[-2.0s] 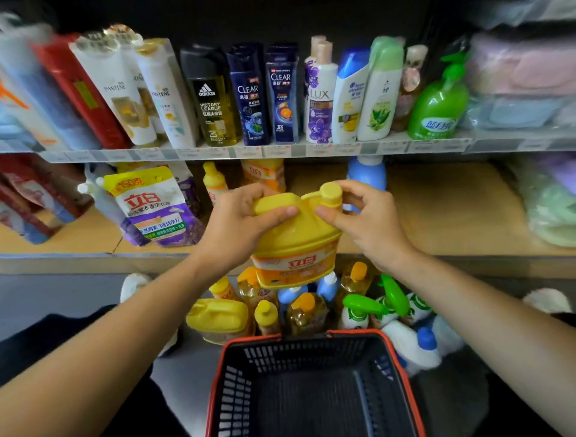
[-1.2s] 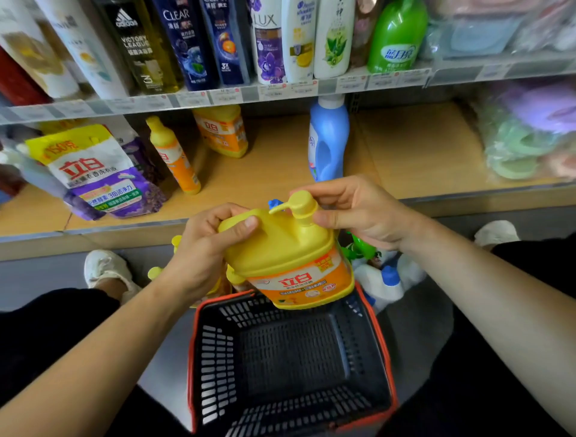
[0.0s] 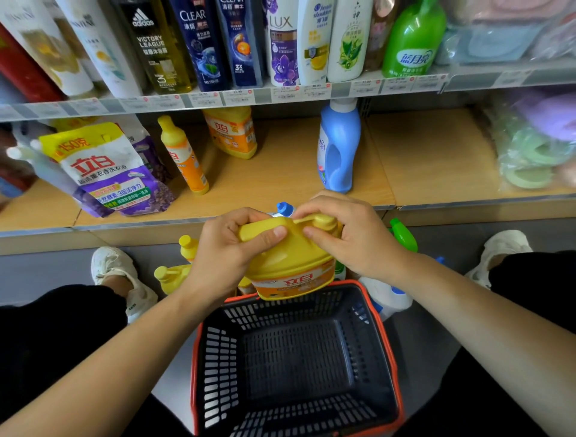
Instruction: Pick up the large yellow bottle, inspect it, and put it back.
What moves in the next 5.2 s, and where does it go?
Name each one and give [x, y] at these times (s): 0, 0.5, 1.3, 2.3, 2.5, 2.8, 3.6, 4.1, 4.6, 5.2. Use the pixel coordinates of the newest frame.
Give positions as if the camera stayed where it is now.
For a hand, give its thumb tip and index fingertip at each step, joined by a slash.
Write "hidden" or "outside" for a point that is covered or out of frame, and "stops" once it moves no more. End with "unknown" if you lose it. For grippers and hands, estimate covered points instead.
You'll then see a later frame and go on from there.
large yellow detergent jug: [288, 259] [289, 254] [287, 238] [269, 200] [263, 192] [280, 205] [296, 220] [294, 240] [302, 258] [304, 252]
left hand: [287, 226]/[279, 229] [267, 218]/[263, 223] [246, 203]/[245, 214] [261, 236]/[251, 206] [236, 208]/[246, 201] [235, 205]/[260, 202] [275, 238]/[255, 180] [261, 236]/[258, 190] [289, 247]/[305, 222] [269, 240]/[264, 204]
right hand: [304, 229]/[295, 219] [324, 192]/[307, 183] [322, 250]/[310, 203] [317, 215]/[310, 200] [308, 248]/[323, 163] [313, 221]/[320, 157] [309, 230]/[314, 172] [299, 254]/[313, 183] [291, 277]/[293, 204] [302, 257]/[308, 193]

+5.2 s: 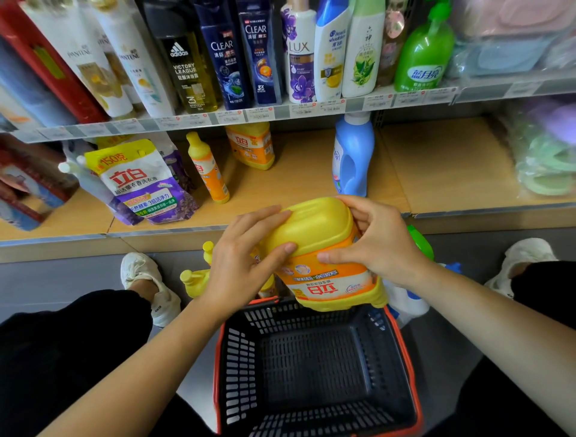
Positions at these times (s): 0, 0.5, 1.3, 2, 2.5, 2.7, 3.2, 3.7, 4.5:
large yellow detergent jug: [322, 254] [332, 226] [287, 189] [296, 168] [306, 157] [304, 155] [297, 151] [289, 152] [277, 150]
large yellow detergent jug: [251, 145] [251, 145] [251, 145] [251, 145] [252, 144] [251, 141] [245, 143] [250, 157] [260, 165]
left hand: [290, 243]/[285, 210] [297, 262]/[302, 267] [275, 197]/[246, 194] [263, 178]/[253, 162] [270, 165]/[247, 160] [272, 152]/[237, 150] [265, 158]/[239, 155] [267, 183]/[246, 180] [247, 202]/[245, 186]
right hand: [320, 259]/[325, 200] [354, 203]/[359, 176] [306, 203]/[321, 143] [302, 187]/[314, 165] [299, 177]/[315, 165] [299, 179]/[314, 166] [292, 177]/[306, 165] [289, 176]/[301, 162] [264, 176]/[276, 157]

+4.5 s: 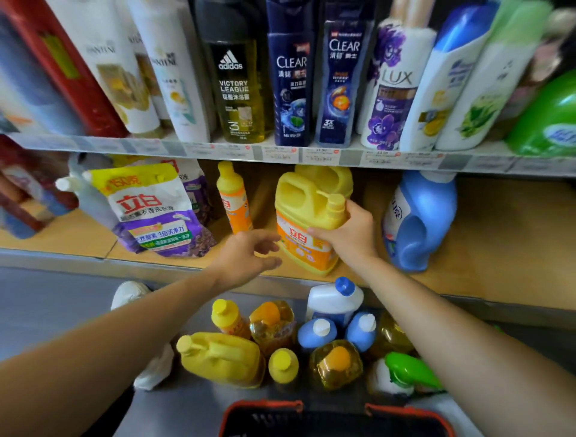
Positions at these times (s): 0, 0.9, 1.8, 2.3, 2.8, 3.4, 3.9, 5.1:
large yellow detergent jug: [309, 223] [384, 373] outside [397, 427] [397, 433] outside outside [381, 387]
left hand: [280, 262]/[279, 237] outside/[363, 306] outside/[384, 390] outside/[381, 368] outside/[369, 373] outside/[388, 377] outside/[389, 381] [373, 392]/[349, 342]
right hand: [307, 231]/[326, 207] [460, 322]/[448, 285] [538, 396]/[459, 324] [445, 345]/[453, 326] [474, 327]/[437, 295] [454, 335]/[445, 329] [452, 344]/[450, 331] [462, 367]/[431, 318]

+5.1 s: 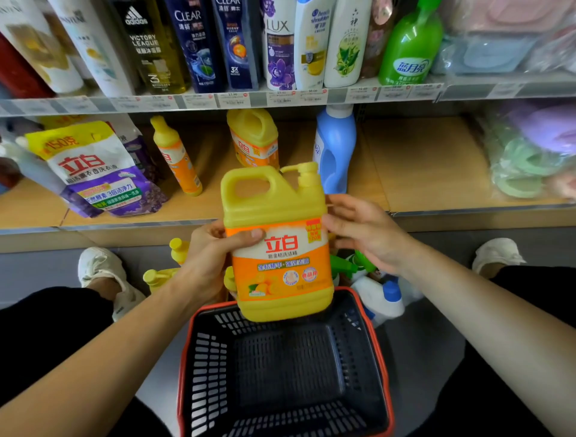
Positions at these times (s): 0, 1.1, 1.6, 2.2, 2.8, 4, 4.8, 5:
large yellow detergent jug: [277, 243] [298, 270] [279, 275] [278, 262] [279, 268] [266, 237] [248, 196] [246, 180]
left hand: [266, 239]/[262, 227] [290, 306]/[290, 236] [284, 300]/[276, 246] [268, 292]/[253, 240] [278, 301]/[263, 239] [253, 239]/[246, 221] [228, 211]/[227, 209] [227, 187]/[232, 185]
right hand: [321, 220]/[316, 204] [302, 295]/[293, 234] [293, 273]/[285, 226] [322, 259]/[331, 233] [297, 277]/[281, 243] [312, 268]/[303, 250] [276, 196]/[273, 198] [254, 160]/[250, 161]

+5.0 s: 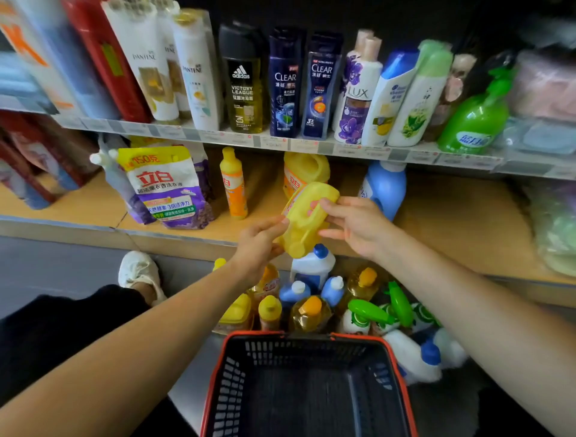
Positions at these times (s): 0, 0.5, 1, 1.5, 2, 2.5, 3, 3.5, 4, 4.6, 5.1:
large yellow detergent jug: [306, 219] [298, 203] [307, 200] [297, 181] [293, 175] stops
large yellow detergent jug: [234, 314] [234, 314] [234, 314] [234, 314] [234, 314] [215, 302] [187, 309] [180, 224] [281, 196] [299, 195] [286, 187]
left hand: [287, 222]/[288, 219] [287, 205]/[284, 196] [294, 207]/[275, 189] [284, 198]/[278, 179] [254, 240]/[255, 238] [219, 312]/[225, 288] [207, 300]/[204, 291] [210, 198]/[211, 187] [260, 205]/[248, 183] [295, 208]/[281, 180] [277, 201]/[257, 194]
right hand: [318, 203]/[313, 202] [311, 187]/[306, 180] [322, 210]/[334, 192] [305, 192]/[321, 176] [301, 216]/[309, 207] [256, 276]/[248, 263] [259, 289]/[247, 263] [221, 245]/[233, 190] [291, 211]/[304, 180] [303, 213]/[326, 180] [302, 199]/[299, 184]

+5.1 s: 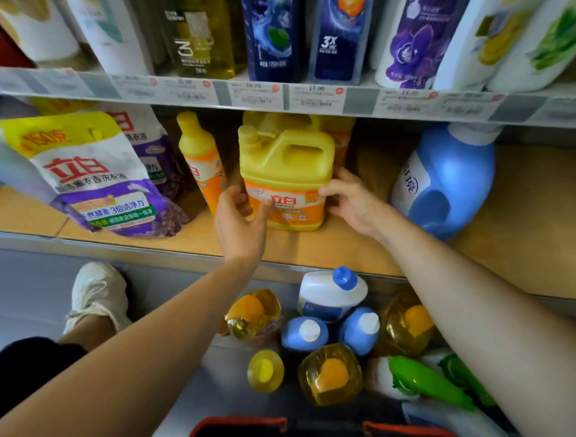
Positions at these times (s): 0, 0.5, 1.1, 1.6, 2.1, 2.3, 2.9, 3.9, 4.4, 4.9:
large yellow detergent jug: [311, 126] [308, 119] [288, 114] [286, 113] [286, 113] [286, 113] hidden hidden hidden hidden
large yellow detergent jug: [286, 178] [279, 176] [270, 169] stops
slim yellow and orange bottle: [207, 315] [207, 315] [207, 315] [207, 315] [198, 317] [185, 319] [163, 228] [214, 230] [274, 195] [269, 200]
amber pump bottle with orange top: [254, 316] [254, 316] [254, 316] [254, 316] [255, 321] [255, 323] [313, 219] [351, 193] stops
left hand: [273, 199]/[243, 187] [296, 196]/[237, 156] [273, 191]/[227, 161] [240, 218]/[230, 188] [196, 313]/[195, 290] [178, 309]/[173, 289] [145, 195]/[138, 170] [175, 195]/[179, 175] [202, 208]/[182, 186] [231, 207]/[205, 180]
right hand: [314, 195]/[309, 169] [343, 132]/[337, 132] [319, 128]/[299, 136] [319, 166]/[316, 163] [241, 323]/[233, 300] [247, 320]/[242, 310] [333, 190]/[332, 172] [232, 260]/[249, 199] [256, 218]/[272, 190] [248, 222]/[265, 198]

